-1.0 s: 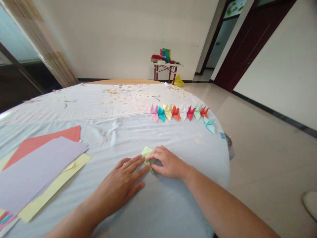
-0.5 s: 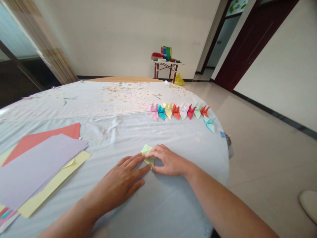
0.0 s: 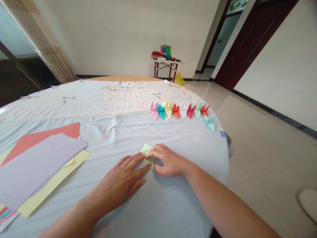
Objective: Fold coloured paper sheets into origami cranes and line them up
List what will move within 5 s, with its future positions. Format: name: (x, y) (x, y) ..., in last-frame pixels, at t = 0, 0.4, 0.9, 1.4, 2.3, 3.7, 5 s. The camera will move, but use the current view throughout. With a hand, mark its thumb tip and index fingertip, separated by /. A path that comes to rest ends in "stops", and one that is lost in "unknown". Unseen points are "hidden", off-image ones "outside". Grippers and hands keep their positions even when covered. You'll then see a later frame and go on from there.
left hand: (143, 179)/(154, 166) (142, 178)/(154, 166) (141, 180)/(153, 165) (140, 180)/(153, 164) (140, 176)/(149, 162) (139, 171)/(150, 161) (145, 168)/(154, 159)
right hand: (155, 168)/(145, 159) (151, 170)/(149, 161) (150, 173)/(149, 164) (150, 173)/(147, 164) (151, 172)/(148, 166) (157, 177)/(151, 175) (159, 174)/(153, 174)

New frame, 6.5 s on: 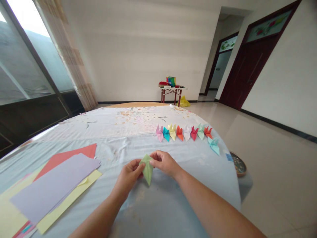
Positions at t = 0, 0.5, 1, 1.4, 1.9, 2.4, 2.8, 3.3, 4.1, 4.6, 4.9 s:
light green folded origami paper: (147, 169) (148, 171) (151, 172) (151, 170) (152, 171) (150, 174) (150, 176) (152, 172) (152, 173) (151, 169) (151, 166)
left hand: (148, 163)/(148, 163) (146, 163)/(148, 161) (149, 165)/(150, 162) (150, 166)/(150, 161) (150, 165)/(154, 165) (150, 165)/(150, 169) (150, 164)/(151, 170) (148, 162)/(155, 166) (156, 172)/(155, 162) (147, 168)/(151, 160) (149, 164)/(153, 165)
right hand: (149, 163)/(149, 159) (149, 163)/(151, 162) (153, 165)/(151, 161) (152, 163)/(153, 164) (153, 162)/(153, 165) (151, 164)/(152, 166) (151, 164)/(153, 167) (154, 161)/(154, 165) (153, 163)/(153, 163) (154, 160)/(154, 161) (157, 156)/(157, 157)

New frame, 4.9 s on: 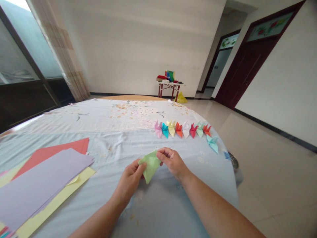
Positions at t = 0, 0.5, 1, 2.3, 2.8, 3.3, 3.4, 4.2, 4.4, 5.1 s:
light green folded origami paper: (150, 165) (150, 166) (145, 161) (147, 162) (151, 162) (146, 171) (147, 171) (153, 181) (153, 177) (151, 170)
left hand: (149, 163)/(152, 164) (150, 166)/(152, 166) (144, 159)/(147, 160) (147, 166)/(147, 152) (151, 172)/(151, 155) (148, 162)/(149, 162) (148, 163)/(150, 161) (152, 172)/(154, 179) (152, 170)/(154, 176) (149, 165)/(152, 165)
right hand: (157, 155)/(156, 156) (153, 159)/(156, 158) (156, 161)/(152, 157) (156, 162)/(155, 163) (159, 153)/(159, 156) (154, 163)/(152, 159) (153, 166)/(152, 162) (155, 160)/(153, 161) (158, 154)/(156, 158) (155, 165)/(155, 165)

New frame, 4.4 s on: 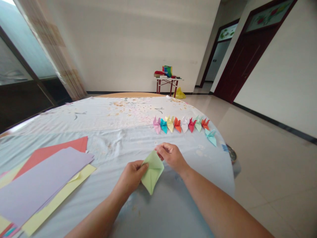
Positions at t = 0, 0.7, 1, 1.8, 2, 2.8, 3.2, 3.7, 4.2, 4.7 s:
light green folded origami paper: (152, 171) (150, 164) (150, 163) (149, 166) (147, 164) (145, 165) (146, 166) (147, 169) (149, 174) (150, 175)
left hand: (151, 165)/(153, 170) (148, 160)/(151, 160) (148, 159)/(150, 159) (150, 159)/(152, 160) (148, 157)/(150, 160) (146, 155)/(149, 157) (147, 156)/(152, 160) (154, 164)/(152, 162) (157, 171)/(155, 165) (155, 173)/(154, 164)
right hand: (157, 149)/(155, 153) (154, 160)/(154, 160) (155, 159)/(151, 156) (154, 159)/(152, 159) (156, 150)/(153, 156) (153, 156)/(151, 158) (151, 160)/(152, 161) stops

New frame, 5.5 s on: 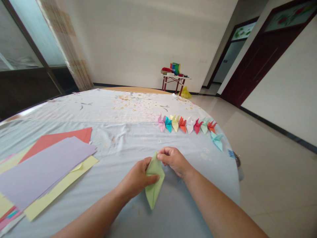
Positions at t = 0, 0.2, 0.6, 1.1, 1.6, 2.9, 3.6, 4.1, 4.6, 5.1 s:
light green folded origami paper: (155, 179) (155, 180) (155, 181) (150, 169) (154, 156) (153, 165) stops
left hand: (159, 178)/(159, 169) (159, 179)/(160, 171) (160, 180)/(160, 170) (156, 165)/(154, 158) (148, 152)/(154, 150) (153, 166)/(153, 166) (154, 170)/(155, 166) (154, 171)/(155, 166) (149, 170)/(155, 163) (150, 177)/(155, 169)
right hand: (157, 157)/(158, 158) (157, 156)/(159, 157) (162, 147)/(162, 151) (154, 161)/(157, 162) (159, 151)/(161, 154) (156, 161)/(158, 156) (154, 159)/(152, 150) (155, 159)/(155, 149) (154, 160)/(157, 158) (155, 164)/(156, 161)

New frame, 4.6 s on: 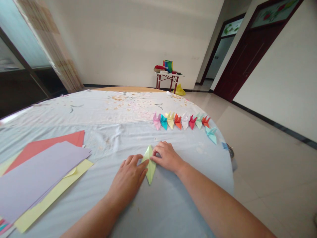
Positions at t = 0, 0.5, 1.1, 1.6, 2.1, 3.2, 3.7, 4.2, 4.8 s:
left hand: (147, 169)/(152, 161) (147, 175)/(152, 167) (150, 173)/(152, 167) (149, 175)/(152, 169) (149, 175)/(152, 168) (148, 175)/(155, 165) (148, 175)/(154, 164) (148, 174)/(155, 165) (147, 169)/(154, 162)
right hand: (151, 158)/(154, 156) (152, 162)/(153, 159) (152, 162)/(152, 159) (152, 162)/(152, 159) (152, 163)/(152, 159) (152, 162)/(145, 157) (152, 163)/(147, 152) (154, 162)/(151, 143) (152, 167)/(153, 159)

